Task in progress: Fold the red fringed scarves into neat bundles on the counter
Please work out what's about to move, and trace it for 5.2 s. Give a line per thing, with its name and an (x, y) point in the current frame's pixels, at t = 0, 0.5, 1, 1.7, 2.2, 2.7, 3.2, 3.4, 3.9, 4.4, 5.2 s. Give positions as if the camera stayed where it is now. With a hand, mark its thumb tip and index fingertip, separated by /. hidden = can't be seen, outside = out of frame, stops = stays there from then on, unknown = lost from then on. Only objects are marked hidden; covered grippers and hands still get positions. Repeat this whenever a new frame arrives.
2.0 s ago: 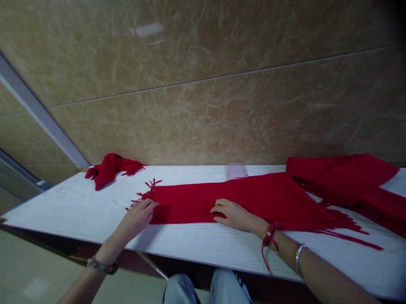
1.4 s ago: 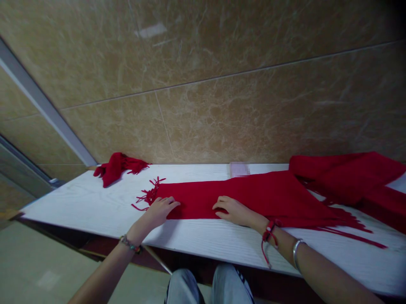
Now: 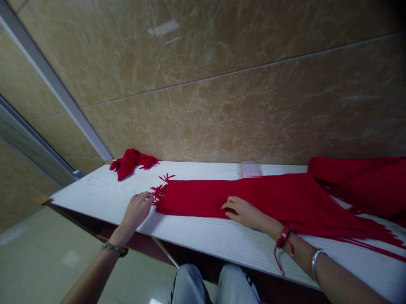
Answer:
red fringed scarf: (240, 193) (239, 194) (237, 193) (234, 196) (232, 195) (229, 193) (232, 189) (232, 189) (235, 190) (234, 190) (239, 194)
left hand: (149, 203)/(154, 202) (174, 207)/(180, 202) (207, 193)/(208, 184) unknown
right hand: (225, 212)/(220, 210) (226, 213)/(220, 210) (225, 212)/(219, 201) (241, 188)/(243, 173) (270, 187)/(271, 177) (268, 215)/(255, 207) (268, 208)/(260, 196) (268, 206)/(262, 198) (268, 208)/(265, 211) (268, 207)/(264, 209) (271, 216)/(271, 220)

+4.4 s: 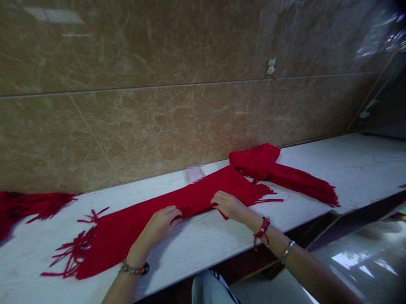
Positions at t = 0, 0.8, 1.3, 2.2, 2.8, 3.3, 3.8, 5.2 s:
red fringed scarf: (184, 201) (189, 203) (188, 204) (187, 205) (190, 211) (184, 213) (185, 213) (185, 216)
left hand: (179, 218)/(182, 218) (194, 206)/(197, 201) (204, 204)/(206, 194) (189, 216)/(198, 209) (184, 233)/(186, 217) (160, 226)/(157, 211) (179, 214)/(177, 199) (165, 211)/(163, 200)
right hand: (213, 204)/(211, 207) (217, 212)/(218, 215) (221, 210)/(221, 213) (226, 204)/(222, 205) (237, 208)/(233, 207) (221, 188)/(217, 179) (230, 189)/(225, 178) (205, 199)/(201, 187)

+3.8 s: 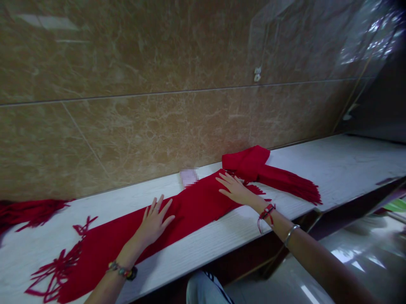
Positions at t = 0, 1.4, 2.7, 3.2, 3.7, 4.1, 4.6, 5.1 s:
red fringed scarf: (178, 216) (178, 219) (176, 219) (172, 218) (171, 217) (182, 203) (220, 194) (221, 195)
left hand: (171, 217)/(170, 203) (159, 214)/(157, 204) (163, 221)/(167, 221) (157, 206)/(157, 206) (159, 203)/(156, 207) (178, 168)/(178, 169) (227, 163)/(223, 166) (214, 176)/(211, 175)
right hand: (220, 191)/(216, 180) (197, 202)/(194, 190) (181, 237)/(181, 238) (164, 246)/(164, 248) (162, 245)/(163, 249) (203, 196)/(192, 190) (252, 186)/(243, 178) (250, 189)/(240, 185)

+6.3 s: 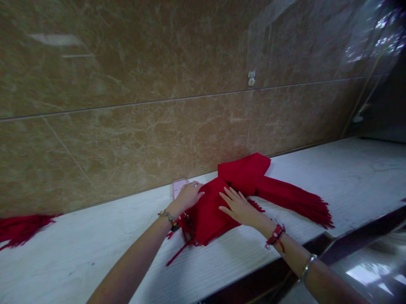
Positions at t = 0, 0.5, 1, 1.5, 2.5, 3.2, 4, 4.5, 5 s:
red fringed scarf: (209, 211) (214, 223) (183, 256) (132, 255) (139, 254) (136, 255) (139, 256) (134, 261) (130, 258)
left hand: (203, 192)/(204, 187) (213, 207)/(211, 198) (182, 234)/(184, 221) (131, 237)/(138, 223) (131, 234)/(137, 217) (133, 231)/(136, 212) (152, 224)/(160, 225) (147, 228)/(155, 229) (121, 230)/(125, 237)
right hand: (221, 208)/(220, 193) (221, 213)/(221, 199) (192, 243)/(196, 223) (136, 249)/(149, 227) (169, 216)/(164, 217) (159, 223)/(154, 217) (177, 229)/(169, 223) (177, 228)/(174, 231) (202, 225)/(200, 228)

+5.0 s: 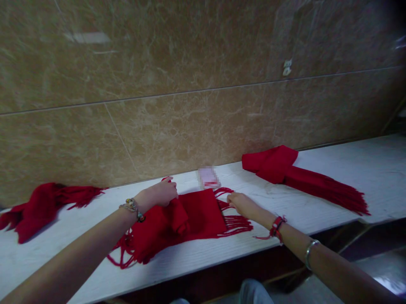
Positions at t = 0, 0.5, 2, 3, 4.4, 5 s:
red fringed scarf: (174, 221) (166, 219) (153, 219) stops
left hand: (168, 198)/(170, 204) (141, 205)/(142, 211) (206, 202)/(202, 192) unknown
right hand: (231, 203)/(229, 206) (257, 192)/(255, 194) (241, 187)/(240, 183) (249, 178)/(246, 180) (253, 204)/(245, 194) (227, 194)/(225, 184)

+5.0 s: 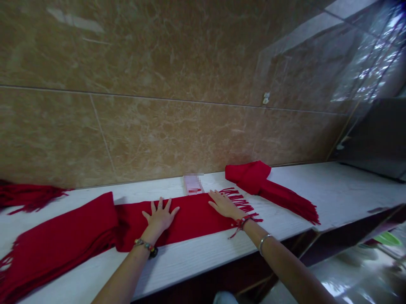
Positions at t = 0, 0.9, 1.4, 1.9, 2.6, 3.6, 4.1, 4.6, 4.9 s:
red fringed scarf: (130, 226) (134, 233) (133, 230) (134, 233) (133, 232) (139, 231) (139, 234) (137, 234) (141, 232)
right hand: (209, 203)/(208, 193) (214, 203)/(213, 194) (205, 210)/(202, 197) (198, 213)/(197, 200) (222, 208)/(221, 198) (178, 218)/(177, 203) (179, 221)/(177, 210) (180, 220)/(177, 210) unknown

